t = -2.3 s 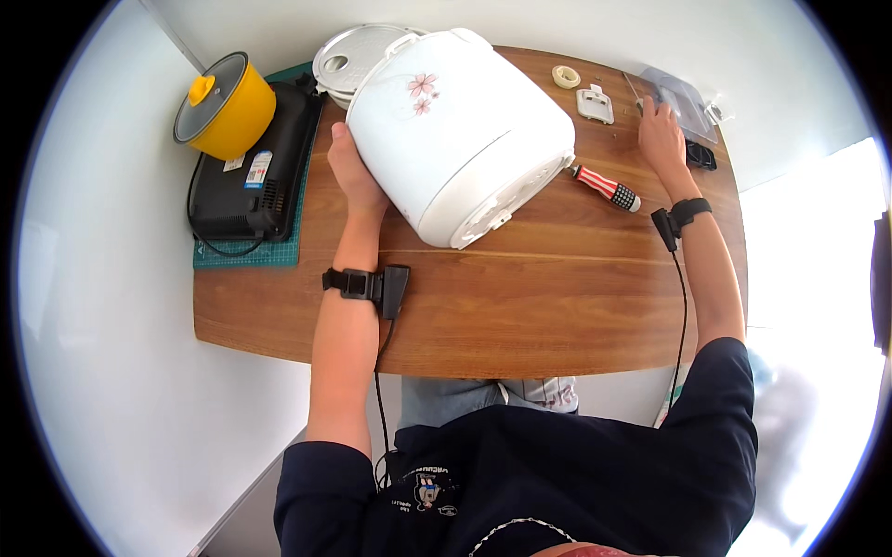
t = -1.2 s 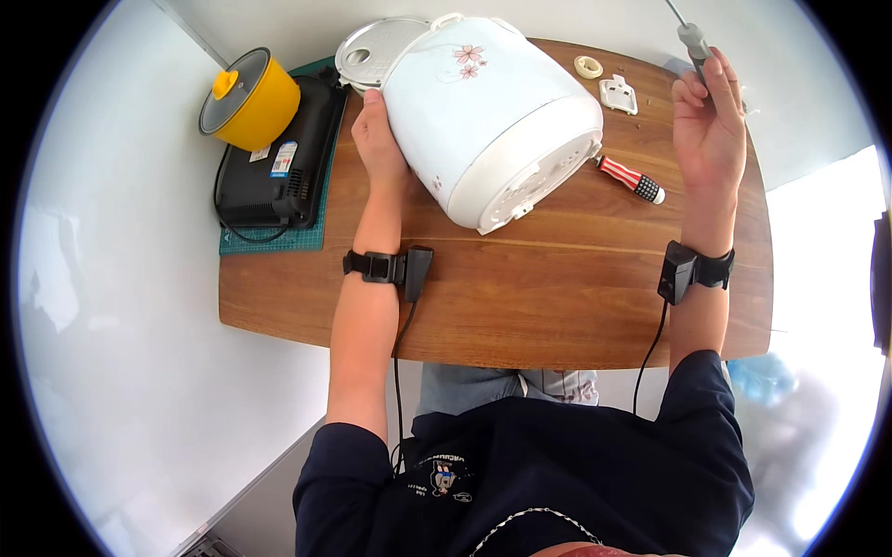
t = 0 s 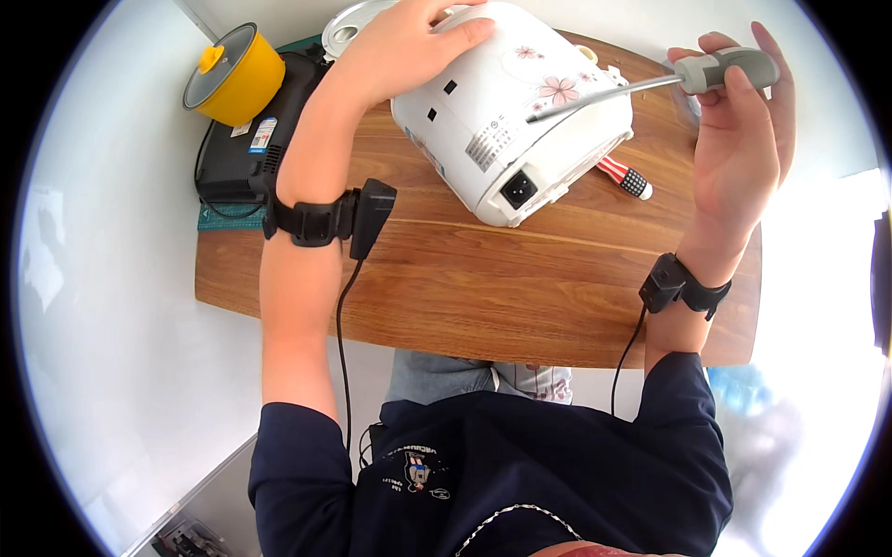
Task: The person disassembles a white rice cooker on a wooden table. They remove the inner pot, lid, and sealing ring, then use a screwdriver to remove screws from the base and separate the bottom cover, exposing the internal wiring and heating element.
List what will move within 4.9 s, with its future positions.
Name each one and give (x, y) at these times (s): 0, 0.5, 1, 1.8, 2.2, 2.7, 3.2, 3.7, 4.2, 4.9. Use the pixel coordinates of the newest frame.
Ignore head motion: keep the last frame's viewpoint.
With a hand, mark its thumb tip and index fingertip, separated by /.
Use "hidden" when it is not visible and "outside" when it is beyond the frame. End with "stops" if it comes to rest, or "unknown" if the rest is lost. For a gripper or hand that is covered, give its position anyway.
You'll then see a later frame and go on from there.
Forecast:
white rice cooker body: (499, 106) (500, 114) (510, 150) (487, 106) (482, 92) (482, 90) (480, 93) (422, 74) (436, 29) (484, 83)
gray-handled flathead screwdriver: (694, 74) (724, 111) (721, 115) (725, 190) (751, 170) (696, 36) (663, 15) outside outside (742, 114)
round white rice cooker bottom cover: (564, 173) (576, 165) (583, 148) (585, 123) (581, 114) (582, 108) (583, 105) hidden hidden (581, 105)
left hand: (491, 23)/(484, 4) (477, 25)/(458, 6) (563, 83)/(571, 43) (562, 65)/(552, 50) (547, 64)/(566, 37) (561, 92)/(567, 36) (590, 119)/(573, 37) (580, 116)/(578, 58) (585, 112)/(588, 23) (591, 135)/(569, 35)
right hand: (737, 73)/(742, 31) (767, 126)/(787, 64) (771, 136)/(791, 65) (821, 281)/(841, 173) unknown

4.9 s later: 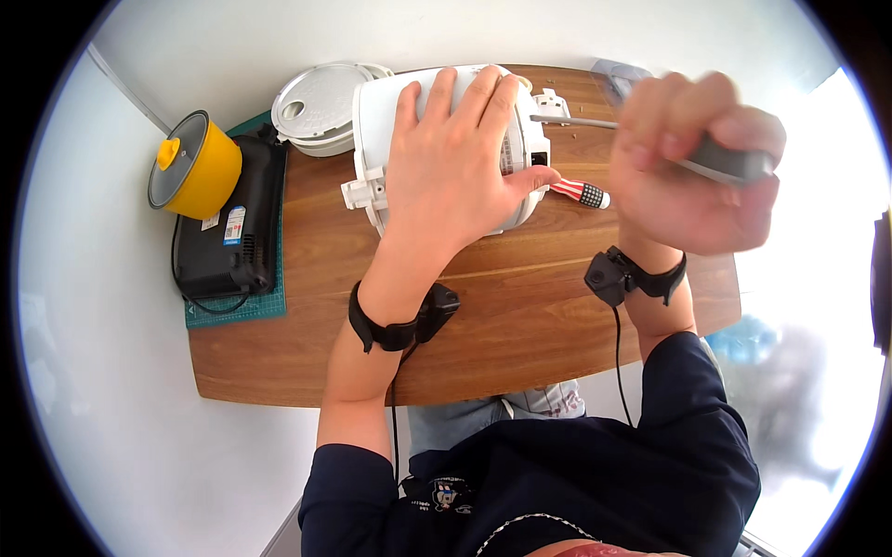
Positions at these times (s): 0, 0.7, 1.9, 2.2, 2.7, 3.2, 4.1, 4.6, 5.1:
white rice cooker body: (443, 146) (440, 150) (440, 160) (452, 165) (452, 188) (451, 189) (449, 191) (433, 177) (433, 179)
gray-handled flathead screwdriver: (683, 145) (646, 257) (718, 289) (721, 173) (697, 179) (420, 195) (688, 192) (634, 238) (696, 155)
round white rice cooker bottom cover: (535, 148) (536, 149) (542, 162) (546, 166) (555, 184) (553, 188) (550, 195) (532, 183) (534, 177)
left hand: (549, 172)/(512, 83) (535, 204)/(518, 88) (529, 244)/(528, 150) (535, 270)/(533, 205) (572, 214)/(528, 102) (546, 206)/(510, 109) (559, 245)/(537, 126) (537, 249)/(519, 137) (540, 210)/(513, 119)
right hand: (778, 204)/(720, 145) (705, 344)/(664, 268) (792, 356)/(744, 278) (820, 191)/(787, 143) (812, 197)/(752, 141) (322, 251)/(367, 173) (786, 184)/(756, 173) (732, 234)/(691, 218) (816, 185)/(772, 159)

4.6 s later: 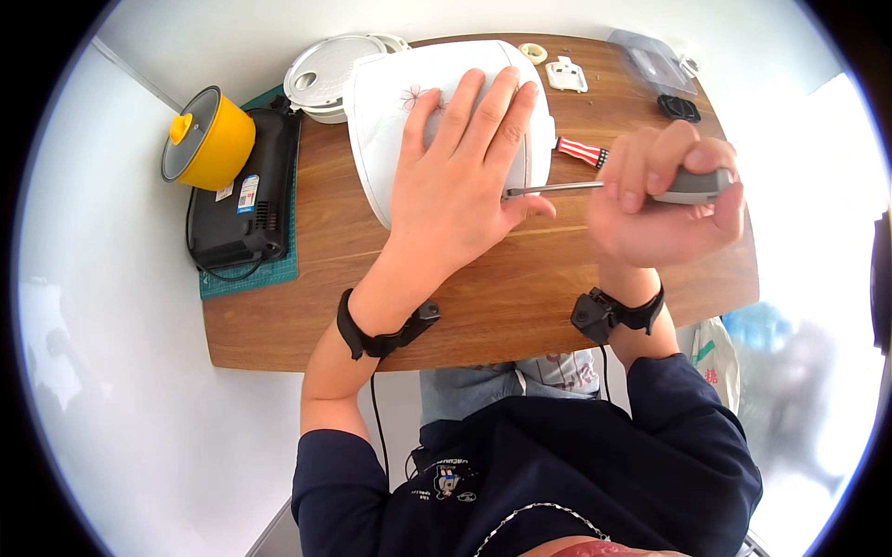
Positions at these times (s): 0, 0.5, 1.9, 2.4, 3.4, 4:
white rice cooker body: (439, 132) (438, 133) (431, 125) (428, 123) stops
gray-handled flathead screwdriver: (644, 187) (704, 102) (640, 67) (635, 69) (628, 43) (570, 27)
round white rice cooker bottom cover: (539, 136) (541, 130) (531, 121) (528, 117) stops
left hand: (547, 205)/(524, 91) (549, 164)/(517, 72) (534, 132)/(505, 51) (530, 126)/(505, 51) (521, 126)/(495, 52) (544, 128)/(495, 50)
right hand: (747, 188)/(702, 164) (830, 140)/(780, 103) (725, 52)/(700, 46) (719, 56)/(696, 49) (734, 20)/(686, 10) unknown

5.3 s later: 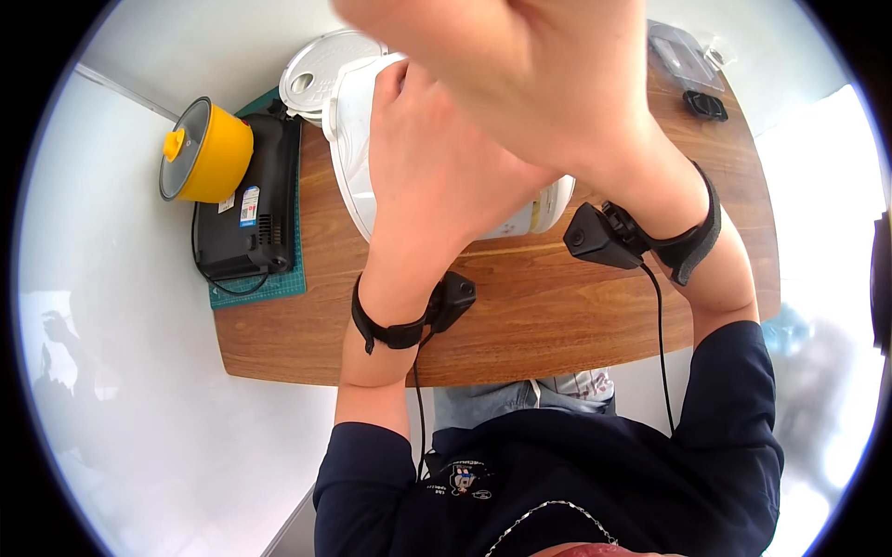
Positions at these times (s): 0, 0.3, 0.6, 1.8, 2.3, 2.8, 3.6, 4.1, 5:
white rice cooker body: (404, 150) (429, 146) (432, 140) (438, 140) (435, 140) (442, 138) (442, 137) (446, 144) (426, 144)
gray-handled flathead screwdriver: hidden (546, 65) (775, 45) (675, 158) (722, 182) (729, 213) (721, 216) (723, 218) (687, 238)
round white rice cooker bottom cover: (555, 202) (555, 130) (556, 133) (584, 154) (643, 120) (679, 140) (674, 142) (670, 143) (651, 130)
left hand: (577, 150)/(523, 87) (573, 151)/(522, 62) (582, 149)/(539, 53) (518, 109)/(523, 52) (516, 108)/(524, 55) (520, 114)/(519, 62) (538, 113)/(541, 61) (550, 128)/(559, 77) (644, 139)/(600, 89)

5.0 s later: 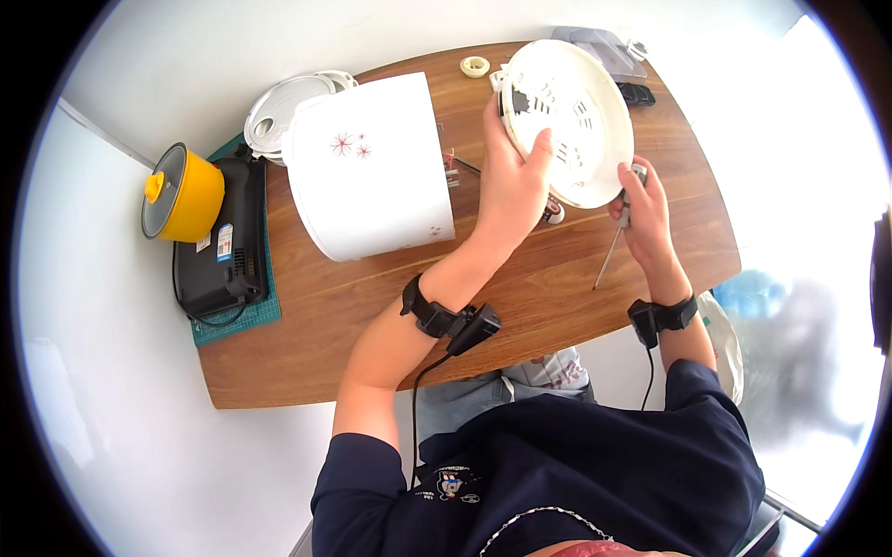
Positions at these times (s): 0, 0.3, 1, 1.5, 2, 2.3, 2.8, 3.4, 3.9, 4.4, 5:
gray-handled flathead screwdriver: (624, 216) (647, 207) (765, 185) (754, 220) (726, 207) (703, 201) (695, 175) (586, 111) (580, 107) (576, 103) (592, 107)
round white rice cooker bottom cover: (567, 124) (573, 119) (593, 177) (572, 142) (585, 160) (573, 159) (572, 117) (550, 88) (544, 86) (515, 78) (539, 73)
left hand: (553, 130)/(513, 97) (509, 115)/(506, 91) (540, 181)/(566, 154) (556, 160)/(570, 135) (522, 180)/(561, 137) (523, 179)/(555, 136) (495, 111)/(480, 63) (465, 107)/(428, 60) (471, 113)/(422, 65) (512, 126)/(475, 64) (502, 116)/(504, 81)
right hand: (623, 163)/(615, 157) (656, 149)/(641, 145) (857, 199)/(844, 185) (847, 305)/(839, 268) (842, 306)/(814, 261) (822, 306)/(793, 240) (759, 105)/(724, 84) (528, 91)/(535, 74) (521, 88)/(530, 71) (519, 90)/(527, 66) (519, 91)/(543, 64)

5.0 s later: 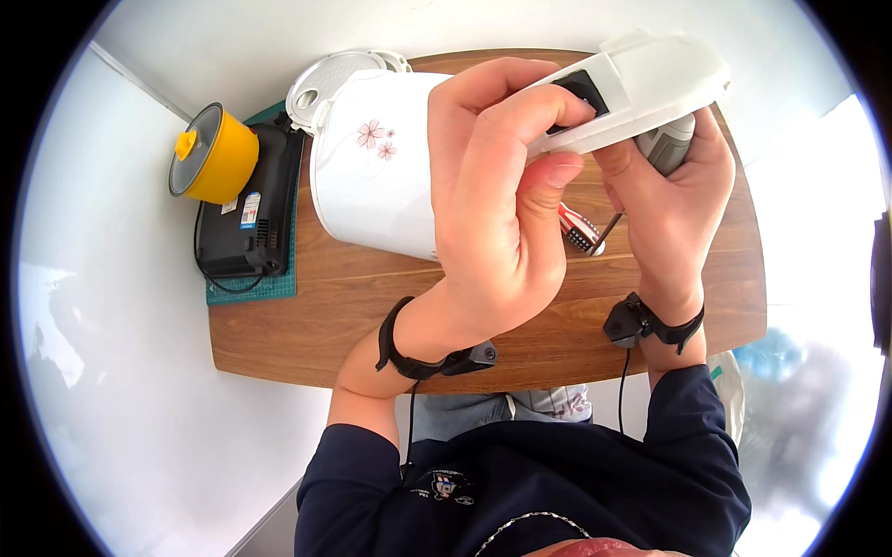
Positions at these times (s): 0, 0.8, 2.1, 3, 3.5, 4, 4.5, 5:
gray-handled flathead screwdriver: (663, 150) (682, 148) (823, 295) (765, 209) (757, 212) (759, 202) (766, 183) (738, 221)
round white rice cooker bottom cover: (613, 100) (618, 97) (621, 193) (627, 200) (624, 195) (622, 189) (626, 199) (609, 180)
left hand: (563, 145)/(573, 104) (605, 163)/(553, 50) (632, 216)/(640, 202) (632, 225)/(636, 208) unknown
right hand: (586, 116)/(617, 89) (611, 114)/(630, 82) unknown

